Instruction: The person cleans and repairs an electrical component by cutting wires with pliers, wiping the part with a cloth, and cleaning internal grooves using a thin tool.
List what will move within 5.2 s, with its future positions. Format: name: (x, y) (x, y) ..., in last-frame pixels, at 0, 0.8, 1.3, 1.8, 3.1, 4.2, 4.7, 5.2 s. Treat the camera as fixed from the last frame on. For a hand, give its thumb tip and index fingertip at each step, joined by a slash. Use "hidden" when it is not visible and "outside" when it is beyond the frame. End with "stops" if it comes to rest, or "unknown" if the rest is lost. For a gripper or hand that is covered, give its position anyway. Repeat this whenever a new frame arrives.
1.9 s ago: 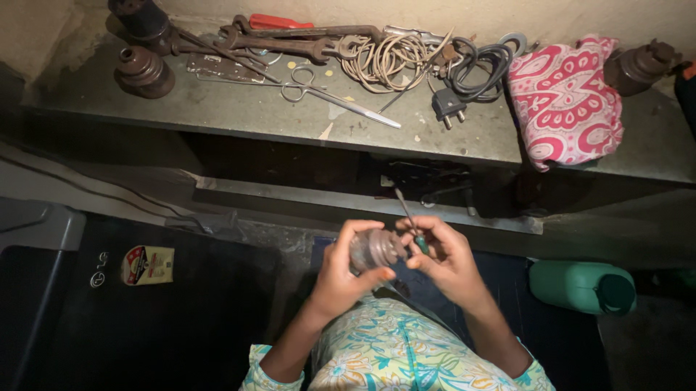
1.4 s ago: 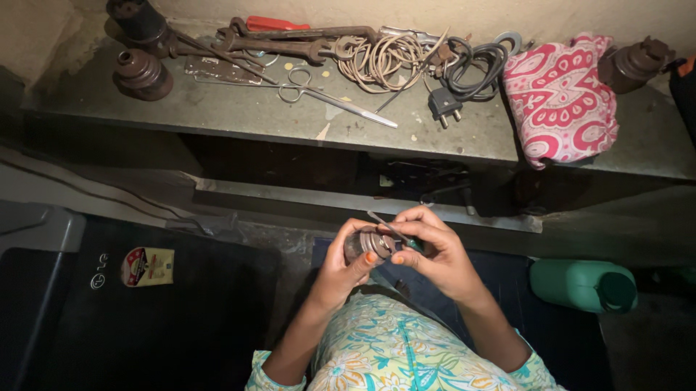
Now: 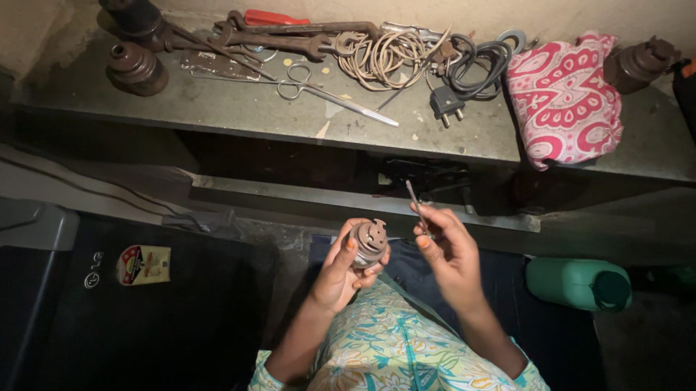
round brown metal electrical component: (368, 243) (349, 233) (343, 228) (359, 232) (378, 250) (395, 268) stops
thin green-handled screwdriver: (420, 214) (389, 242) (416, 231) (410, 223) (424, 244) (473, 290) (471, 290) (435, 289)
left hand: (349, 237)/(372, 228) (329, 224)/(353, 221) (325, 217)/(349, 216) (351, 230)/(356, 218) (396, 266)/(372, 226) (416, 302)/(392, 247) (413, 302)/(388, 247) (411, 296)/(386, 240)
right hand: (417, 239)/(419, 211) (404, 252)/(404, 254) (412, 246)/(408, 251) (392, 242)/(390, 214) (402, 259)/(401, 232) (418, 272)/(415, 249) (415, 271)/(411, 249) (415, 276)/(414, 240)

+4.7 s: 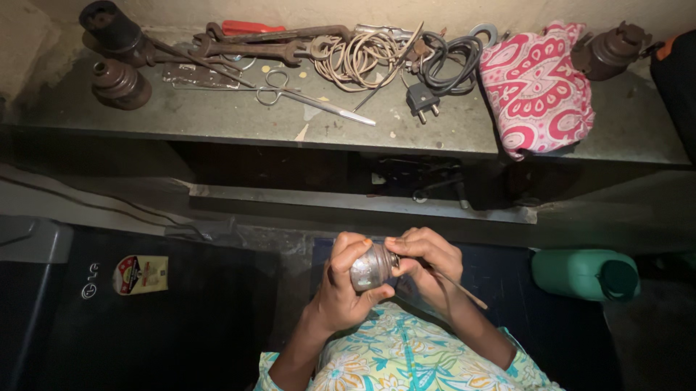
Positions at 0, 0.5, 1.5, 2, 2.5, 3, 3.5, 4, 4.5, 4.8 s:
round brown metal electrical component: (373, 266) (375, 261) (376, 257) (378, 259) (378, 253) (369, 244) (365, 246) (372, 245) (377, 249) (380, 252)
thin green-handled screwdriver: (451, 283) (414, 284) (413, 256) (441, 231) (447, 229) (429, 239) (438, 241) (442, 239) (439, 260) (450, 261)
left hand: (395, 298)/(367, 245) (392, 292)/(366, 238) (397, 288)/(366, 239) (400, 289)/(373, 242) (400, 281)/(375, 235) (374, 261)/(362, 224) (353, 237)/(367, 233) (381, 261)/(369, 224) (371, 251)/(378, 232) (366, 241)/(384, 242)
right hand: (395, 267)/(391, 246) (392, 272)/(394, 236) (405, 263)/(398, 229) (404, 263)/(395, 232) (404, 254)/(399, 226) (394, 258)/(394, 229) (408, 244)/(408, 225) (401, 259)/(401, 240) (398, 265)/(407, 244) (402, 264)/(406, 243)

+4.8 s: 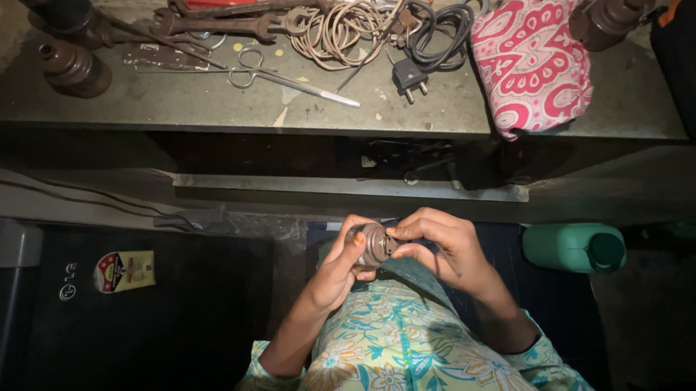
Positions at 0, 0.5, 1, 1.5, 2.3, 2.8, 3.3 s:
round brown metal electrical component: (371, 244) (368, 239) (371, 239) (373, 245) (318, 224) (323, 214) (345, 202)
thin green-handled screwdriver: (444, 251) (424, 241) (415, 242) (430, 225) (301, 53) (312, 76) (312, 76)
left hand: (356, 232)/(376, 232) (373, 249)/(367, 221) (382, 248)/(370, 223) (391, 269)/(368, 220) (339, 239)/(317, 196) (342, 225)/(323, 188) (364, 216)/(349, 178)
right hand: (394, 256)/(398, 234) (386, 256)/(396, 233) (392, 251)/(403, 234) (393, 255)/(398, 234) (341, 74)/(315, 48) (432, 73)/(442, 39) (536, 72)/(597, 9)

